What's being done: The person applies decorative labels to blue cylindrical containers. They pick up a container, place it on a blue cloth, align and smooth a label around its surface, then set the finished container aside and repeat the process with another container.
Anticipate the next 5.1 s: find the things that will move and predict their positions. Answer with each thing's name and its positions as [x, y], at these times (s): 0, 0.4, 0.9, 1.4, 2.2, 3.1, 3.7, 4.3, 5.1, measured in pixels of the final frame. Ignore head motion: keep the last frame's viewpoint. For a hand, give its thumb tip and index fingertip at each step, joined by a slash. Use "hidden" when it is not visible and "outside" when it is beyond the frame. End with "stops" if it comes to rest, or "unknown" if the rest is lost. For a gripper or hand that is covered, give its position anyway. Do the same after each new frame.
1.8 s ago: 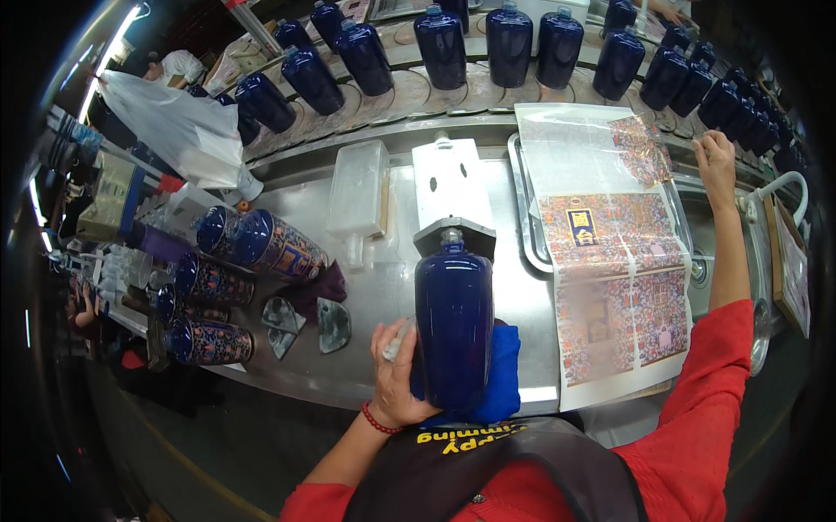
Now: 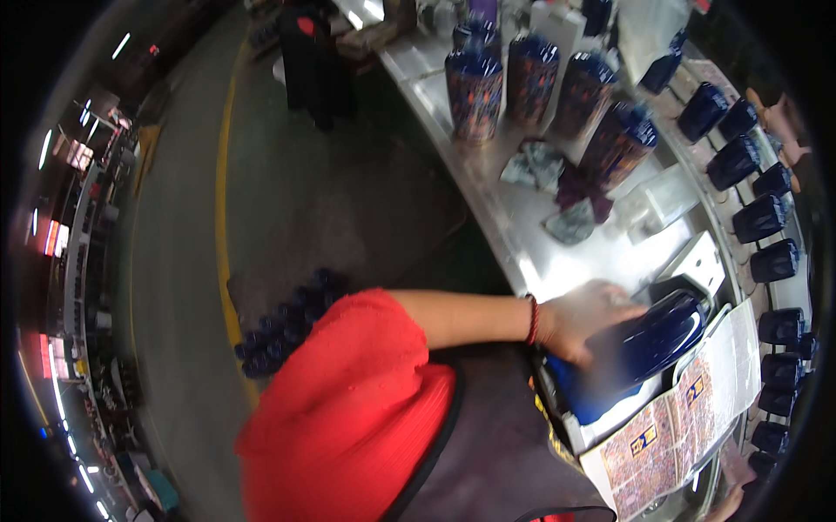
dark blue bottle: [649, 339] [651, 343] [646, 342] [644, 340] [673, 346] [673, 346] [673, 346] [667, 342] [662, 346]
floral decal label: [735, 463] [715, 485] [682, 513] [702, 414] [662, 407] [636, 353] [641, 344] [647, 345] [647, 344]
left hand: [592, 378]/[643, 306] [600, 382]/[647, 308] [592, 385]/[648, 311] [581, 386]/[644, 303] [654, 429]/[673, 413] [671, 309]/[662, 297] [678, 293]/[665, 287] [636, 356]/[674, 305] [610, 363]/[670, 302]
right hand: [741, 481]/[742, 484] [680, 510]/[684, 515] [706, 521]/outside [722, 449]/[728, 458] [672, 444]/[688, 457] [676, 353]/[679, 365] [688, 346]/[691, 350] [637, 367]/[681, 346] [619, 385]/[675, 351]

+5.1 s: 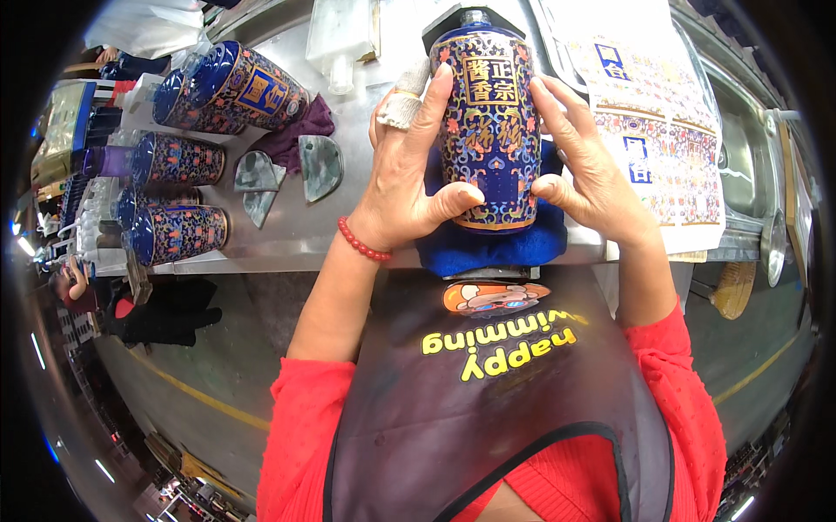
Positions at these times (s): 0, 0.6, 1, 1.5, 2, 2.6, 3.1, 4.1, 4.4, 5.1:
dark blue bottle: [487, 128] [486, 132] [478, 137] [479, 138] [477, 139] [471, 135] [468, 129] [465, 128] [464, 134] [467, 160]
left hand: [484, 210]/[444, 73] [481, 242]/[430, 84] [482, 221]/[420, 124] [507, 238]/[435, 122] [504, 240]/[433, 122] [517, 230]/[432, 124] [522, 231]/[441, 126] [525, 232]/[440, 125] [525, 228]/[437, 123] [482, 208]/[442, 131]
right hand: [528, 201]/[528, 85] [526, 225]/[542, 83] [534, 221]/[559, 89] [528, 212]/[541, 91] [517, 225]/[521, 102] [525, 167]/[525, 64] [507, 132]/[506, 50] [510, 136]/[506, 48] [517, 166]/[519, 70] [519, 201]/[532, 102]

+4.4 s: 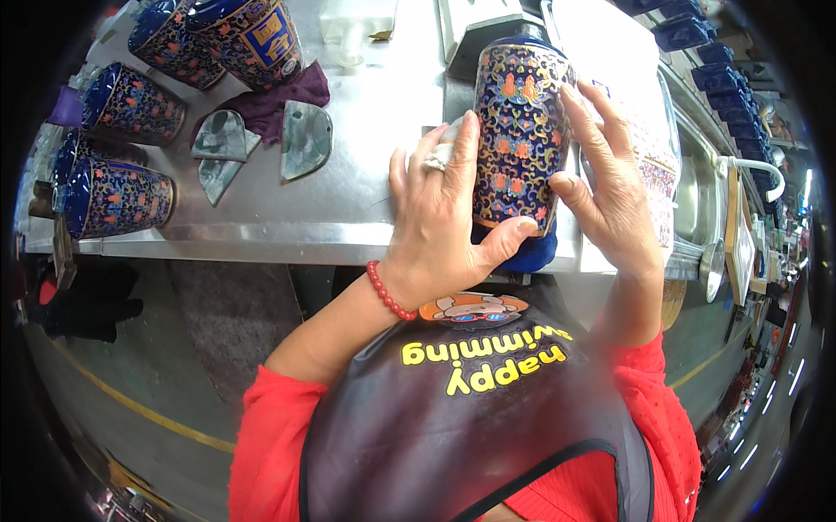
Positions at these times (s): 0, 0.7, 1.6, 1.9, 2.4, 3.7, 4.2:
left hand: [532, 235]/[465, 118] [497, 210]/[463, 127] [503, 215]/[468, 124] [501, 211]/[469, 123] [504, 215]/[470, 123] [514, 246]/[440, 128] [523, 291]/[543, 207]
right hand: [544, 176]/[563, 91] [537, 209]/[562, 121] [524, 216]/[561, 116] [524, 215]/[561, 117] [525, 214]/[562, 117] [514, 81]/[501, 60] [604, 181]/[598, 169]

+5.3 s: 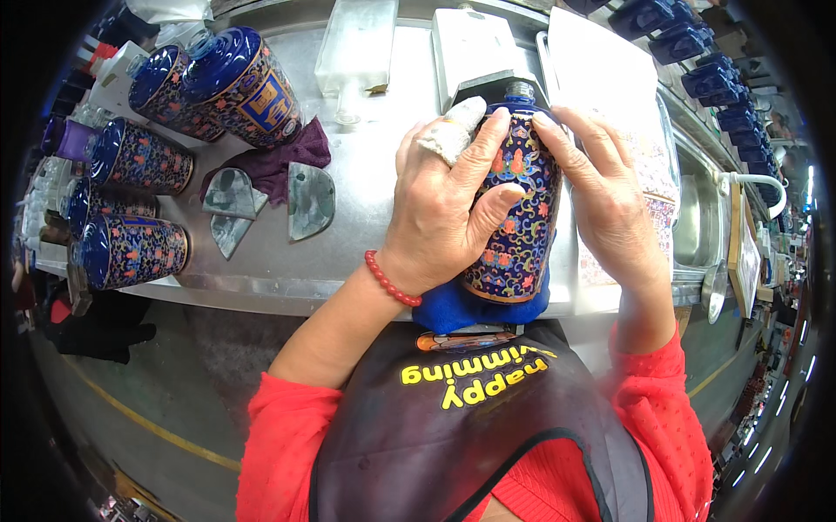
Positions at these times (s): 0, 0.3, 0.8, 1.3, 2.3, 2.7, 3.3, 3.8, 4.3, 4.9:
left hand: [521, 194]/[497, 118] [521, 194]/[491, 114] [527, 205]/[492, 112] [527, 212]/[490, 112] [533, 216]/[501, 117] [532, 219]/[498, 116] [538, 227]/[512, 127] [536, 220]/[512, 127] [536, 221]/[508, 126] [521, 210]/[493, 116]
right hand: [574, 171]/[536, 121] [569, 168]/[534, 121] [570, 164]/[531, 117] [570, 168]/[534, 121] [570, 167]/[534, 122] [577, 170]/[541, 119] [584, 171]/[553, 127] [580, 180]/[550, 127] [576, 187]/[560, 135] [575, 199]/[567, 141]

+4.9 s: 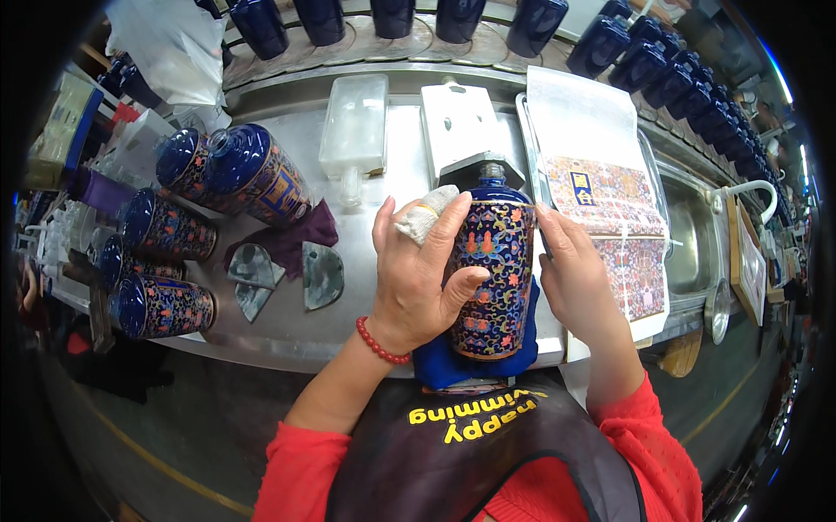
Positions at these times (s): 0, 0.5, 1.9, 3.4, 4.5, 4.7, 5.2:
left hand: [494, 281]/[467, 199] [502, 285]/[474, 194] [466, 346]/[457, 301] [470, 368]/[471, 331] [486, 270]/[460, 199] [491, 267]/[462, 197] [498, 295]/[476, 213]
right hand: [554, 258]/[538, 209] [557, 256]/[543, 205] [522, 365]/[526, 349] [541, 336]/[513, 315] [522, 258]/[527, 203] [517, 261]/[526, 204] [524, 277]/[534, 215]

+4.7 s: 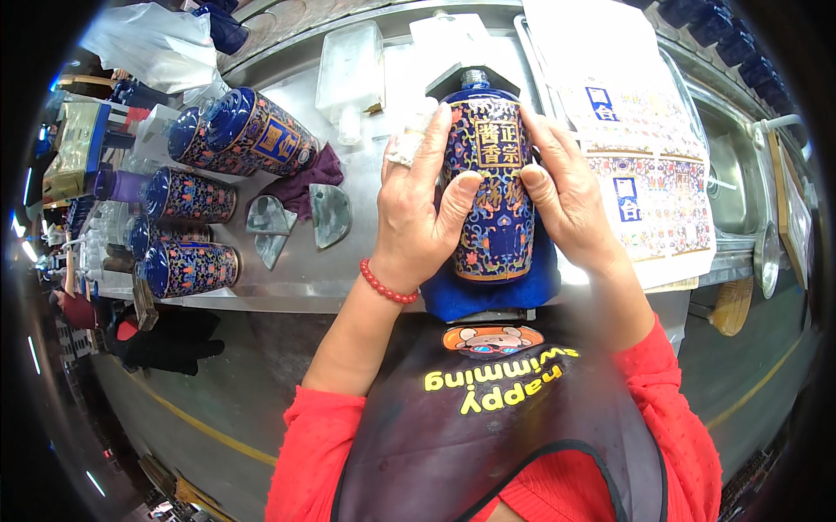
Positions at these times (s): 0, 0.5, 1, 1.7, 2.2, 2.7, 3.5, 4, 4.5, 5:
left hand: [484, 177]/[443, 109] [490, 205]/[456, 120] [489, 270]/[452, 146] [487, 274]/[455, 143] [488, 275]/[456, 139] [492, 330]/[483, 249] [477, 266]/[485, 232] [493, 265]/[494, 213] [470, 262]/[489, 238] [478, 279]/[501, 252]
right hand: [517, 171]/[522, 111] [527, 188]/[529, 118] [514, 252]/[525, 160] [510, 271]/[525, 156] [510, 276]/[526, 152] [510, 275]/[529, 153] [521, 262]/[532, 196] [525, 259]/[533, 204] [519, 263]/[533, 202] [518, 263]/[529, 202]

